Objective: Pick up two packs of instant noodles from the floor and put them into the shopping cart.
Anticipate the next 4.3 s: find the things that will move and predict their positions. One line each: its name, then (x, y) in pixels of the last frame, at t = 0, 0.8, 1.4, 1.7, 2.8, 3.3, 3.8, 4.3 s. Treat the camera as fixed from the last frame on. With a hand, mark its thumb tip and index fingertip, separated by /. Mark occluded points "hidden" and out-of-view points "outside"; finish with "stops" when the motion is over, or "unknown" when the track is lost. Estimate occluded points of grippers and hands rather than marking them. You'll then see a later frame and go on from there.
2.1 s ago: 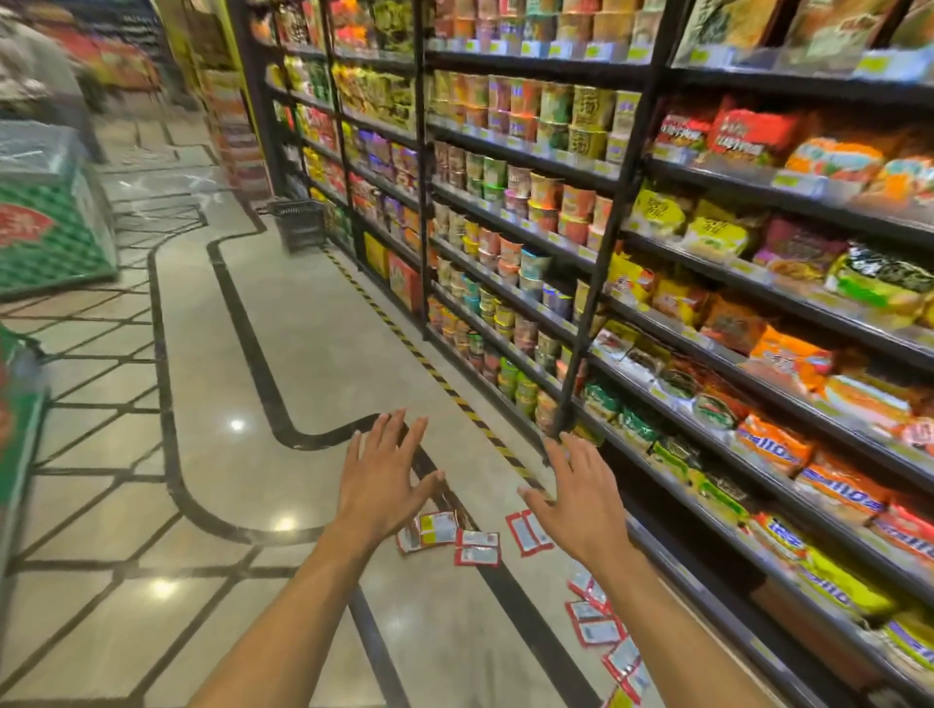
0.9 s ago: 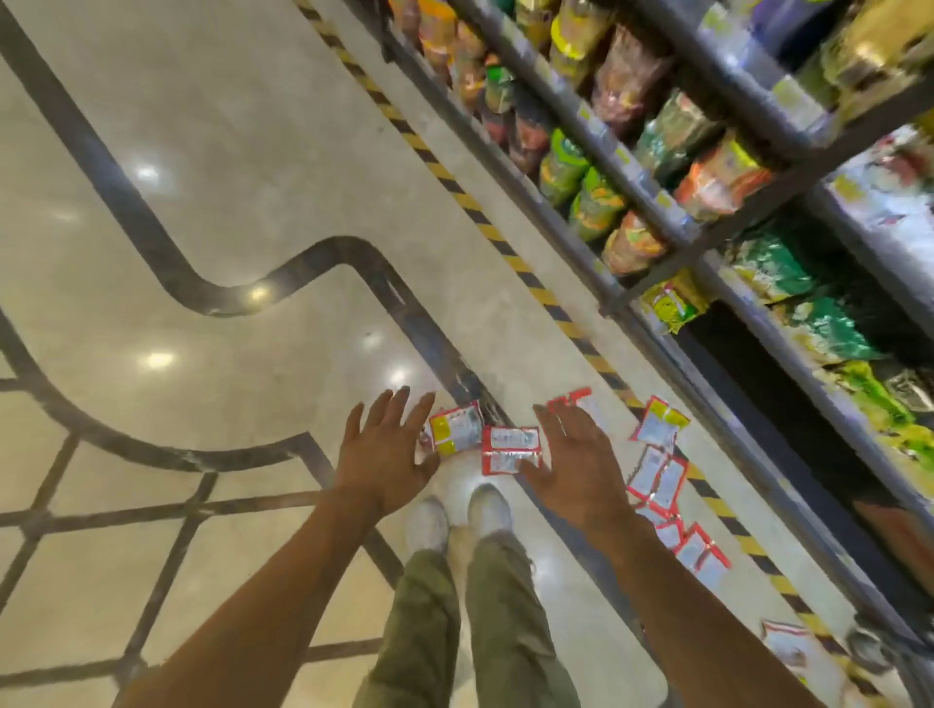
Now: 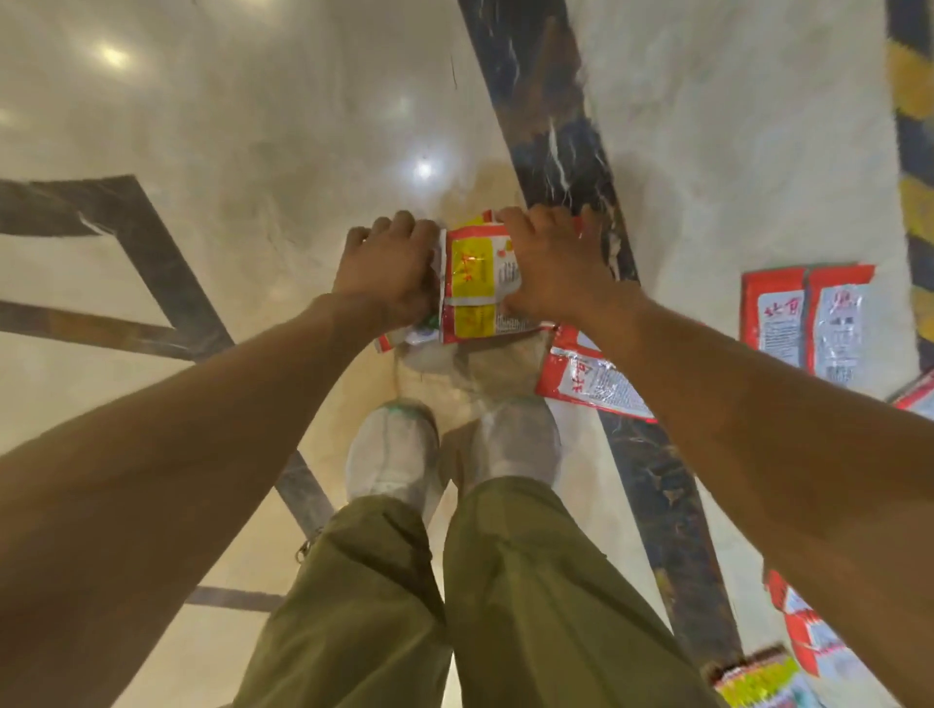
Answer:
yellow and white noodle pack: (417, 304) hidden hidden hidden hidden hidden hidden outside
yellow and white noodle pack: (489, 280) hidden hidden hidden hidden hidden outside outside

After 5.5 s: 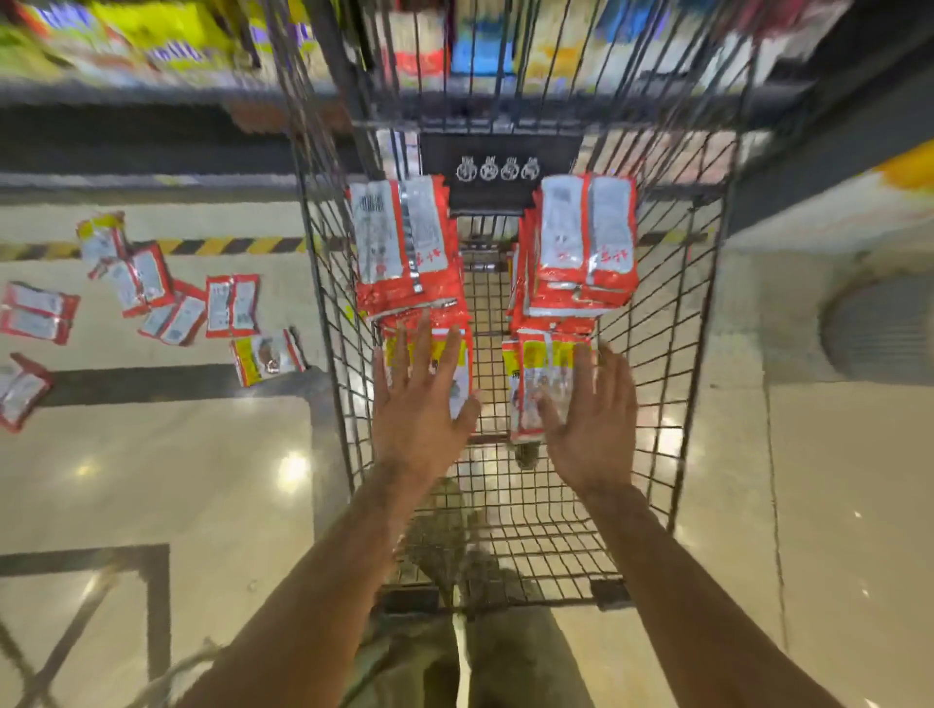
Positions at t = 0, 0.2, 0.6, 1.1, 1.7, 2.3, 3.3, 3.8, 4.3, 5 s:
red and white noodle pack: (19, 391) (19, 391) (19, 391) (19, 391) (19, 391) (19, 391) (19, 391) (17, 396) outside hidden
red and white noodle pack: (38, 312) (38, 312) (38, 312) (38, 312) (38, 312) (38, 312) (38, 312) (34, 318) outside hidden
left hand: (473, 390)/(448, 328) (456, 420)/(422, 329) outside unknown
right hand: (547, 389)/(587, 345) (540, 420)/(595, 344) outside/(310, 671) unknown

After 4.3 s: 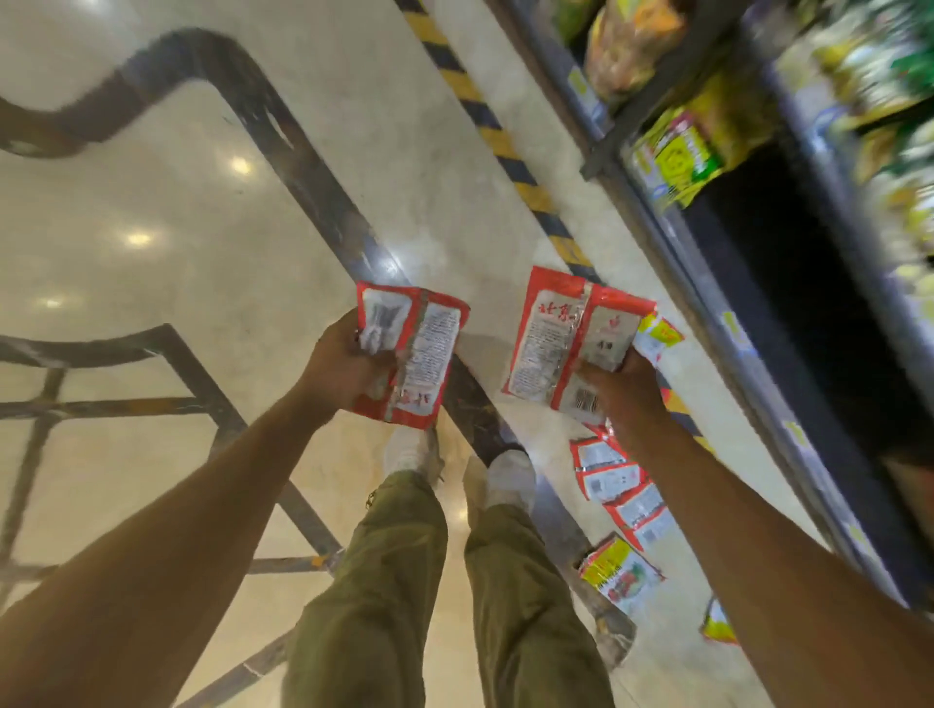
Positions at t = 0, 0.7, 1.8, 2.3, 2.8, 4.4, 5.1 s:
red and white noodle pack: (407, 355) hidden hidden hidden hidden outside outside
red and white noodle pack: (575, 346) hidden hidden hidden hidden outside outside

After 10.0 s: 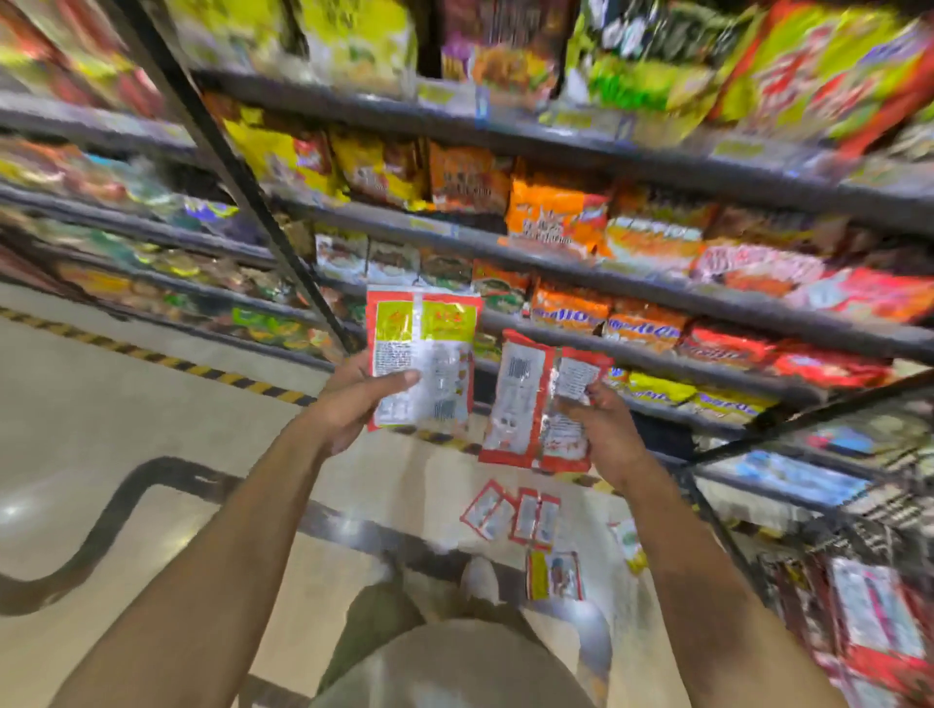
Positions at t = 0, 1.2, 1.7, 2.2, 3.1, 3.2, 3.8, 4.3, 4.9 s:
yellow and white noodle pack: (420, 359) outside hidden outside outside outside outside outside outside
red and white noodle pack: (544, 401) hidden hidden hidden outside outside outside outside outside
left hand: (414, 382)/(421, 355) outside unknown

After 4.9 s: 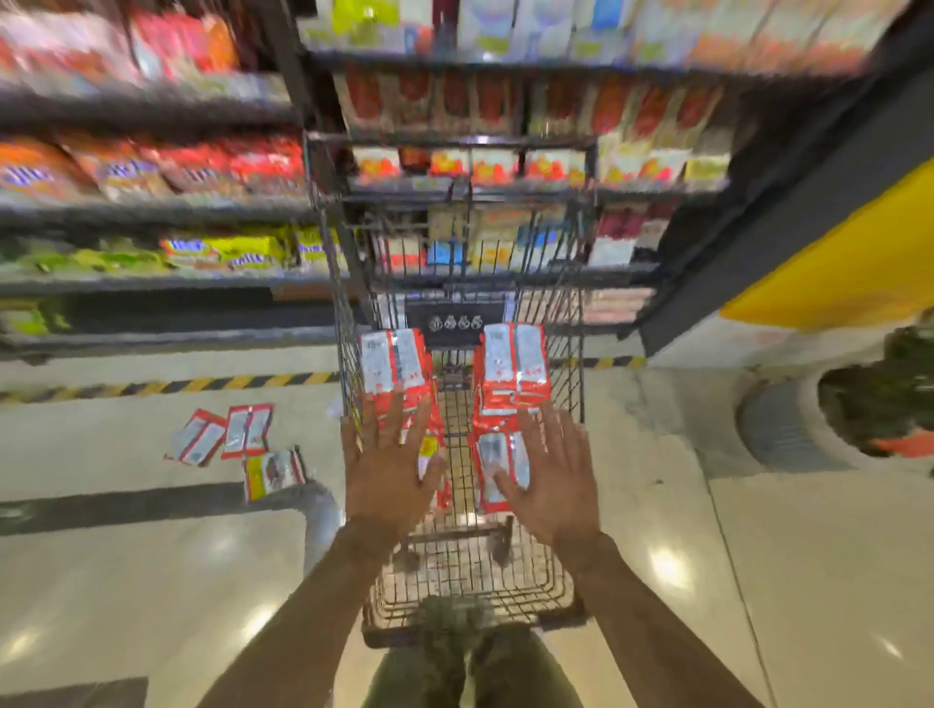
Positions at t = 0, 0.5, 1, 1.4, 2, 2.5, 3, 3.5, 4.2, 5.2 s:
red and white noodle pack: (196, 438) (196, 438) (196, 438) (196, 438) (196, 438) (196, 438) (196, 438) (194, 436) outside outside
red and white noodle pack: (247, 431) (247, 431) (247, 431) (247, 431) (247, 431) (247, 431) (247, 431) (246, 431) (92, 367) outside
left hand: (438, 451)/(420, 403) (260, 625)/(177, 493) outside outside outside (9, 362)/(11, 330) (164, 430)/(163, 413) (197, 444)/(191, 438) outside outside
right hand: (498, 461)/(527, 412) (410, 588)/(483, 440) outside outside outside (67, 362)/(118, 330) (202, 419)/(235, 404) (245, 432)/(256, 433) (98, 378)/(93, 368) outside

